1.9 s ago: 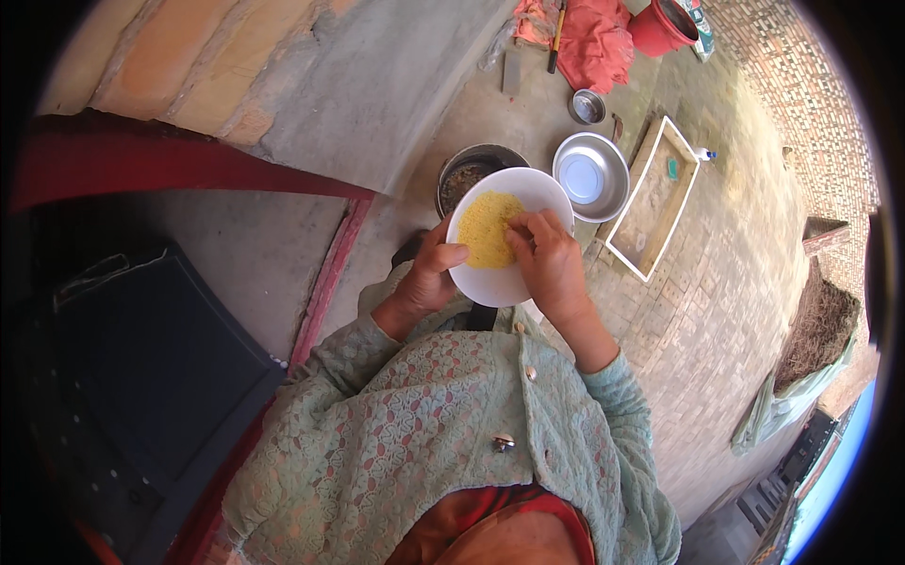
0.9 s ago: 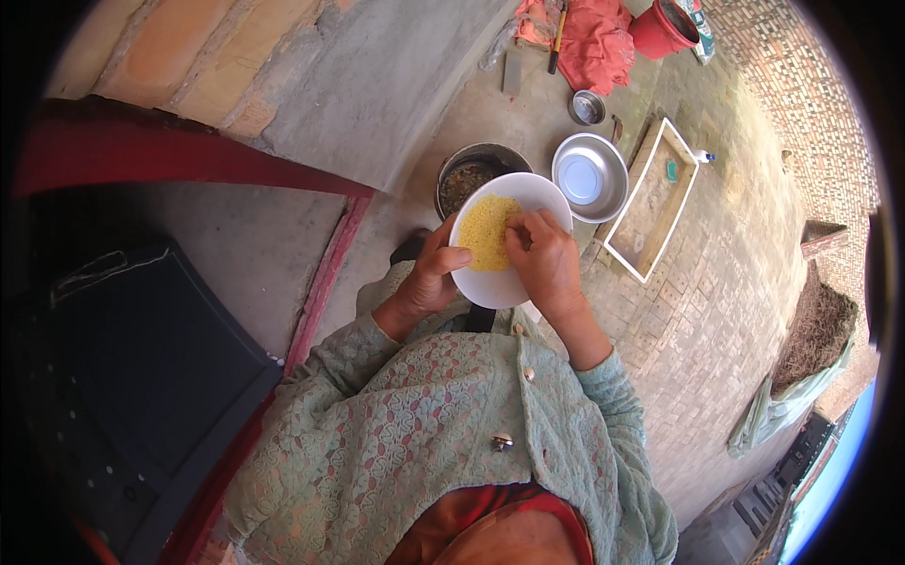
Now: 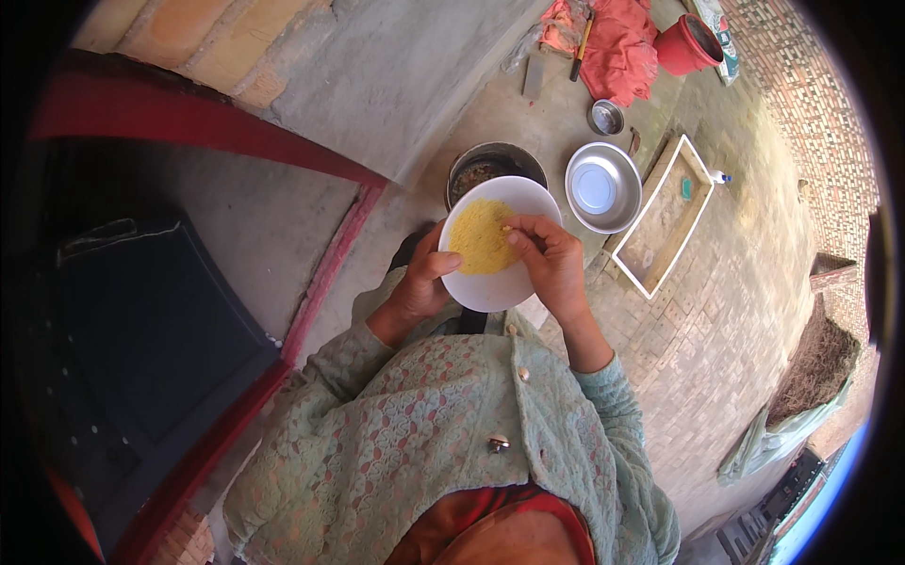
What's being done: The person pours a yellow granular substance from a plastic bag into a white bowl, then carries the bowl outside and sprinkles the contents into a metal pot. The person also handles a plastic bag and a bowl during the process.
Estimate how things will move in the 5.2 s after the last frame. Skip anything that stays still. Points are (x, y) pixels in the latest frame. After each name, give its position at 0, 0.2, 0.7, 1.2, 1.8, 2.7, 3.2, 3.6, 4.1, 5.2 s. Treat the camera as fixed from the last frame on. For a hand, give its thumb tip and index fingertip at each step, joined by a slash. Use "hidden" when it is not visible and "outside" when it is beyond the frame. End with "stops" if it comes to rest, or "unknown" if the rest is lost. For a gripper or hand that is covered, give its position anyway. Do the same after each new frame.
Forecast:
white bowl of yellow grains: (499, 243) (492, 240) (471, 200) (472, 190) (513, 188) (518, 189) (518, 183) (530, 186) (532, 185) (535, 192)
left hand: (452, 255)/(481, 220) (446, 250)/(476, 218) (425, 201)/(456, 185) (421, 201)/(449, 175) (462, 201)/(491, 175) (462, 203)/(492, 167) (465, 201)/(492, 164) (479, 201)/(503, 170) (482, 199)/(507, 168) (489, 203)/(512, 168)
right hand: (513, 237)/(511, 223) (515, 226)/(506, 218) (542, 173)/(531, 169) (541, 180)/(538, 172) (553, 200)/(551, 190) (590, 191)/(596, 191) (533, 227)/(535, 208) (515, 221)/(517, 215) (556, 197)/(553, 198) (599, 191)/(573, 191)

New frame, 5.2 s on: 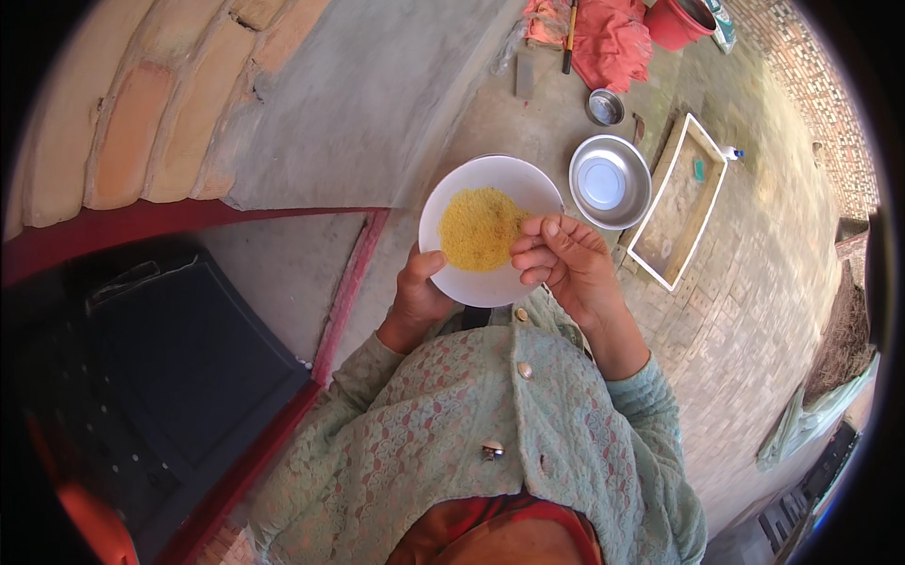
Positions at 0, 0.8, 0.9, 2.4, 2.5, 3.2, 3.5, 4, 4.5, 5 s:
white bowl of yellow grains: (491, 230) (464, 225) (473, 225) (493, 232) (488, 230) (491, 230) (490, 231) (471, 227) (461, 219) (484, 227)
left hand: (436, 253)/(469, 205) (411, 257)/(436, 205) (418, 255)/(445, 207) (437, 256)/(469, 215) (433, 254)/(465, 212) (436, 257)/(466, 214) (437, 258)/(467, 214) (419, 255)/(450, 206) (410, 253)/(436, 203) (433, 254)/(459, 206)
right hand: (557, 221)/(529, 225) (542, 231)/(542, 225) (510, 249)/(512, 243) (481, 261)/(468, 251) (499, 256)/(480, 247) (487, 249)/(486, 242) (485, 248)/(484, 243) (566, 206)/(568, 207) (495, 250)/(494, 238) (485, 253)/(484, 246)

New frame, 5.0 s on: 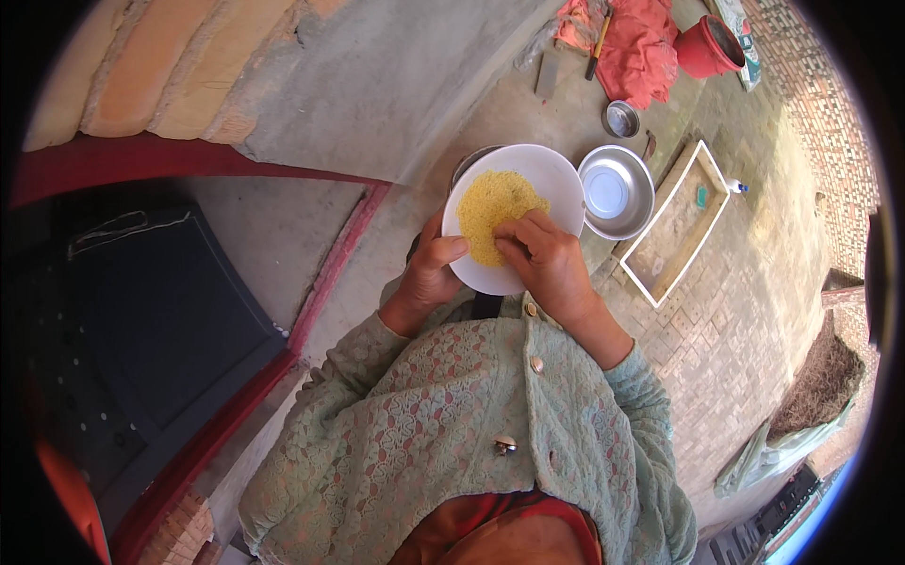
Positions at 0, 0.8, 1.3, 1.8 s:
white bowl of yellow grains: (513, 219) (502, 218) (492, 211) (513, 220)
left hand: (459, 238)/(488, 193) (449, 238)/(483, 192) (437, 234)/(466, 187) (462, 240)/(490, 195)
right hand: (507, 245)/(507, 237) (563, 233)/(569, 230) (557, 240)/(564, 234) (507, 247)/(508, 243)

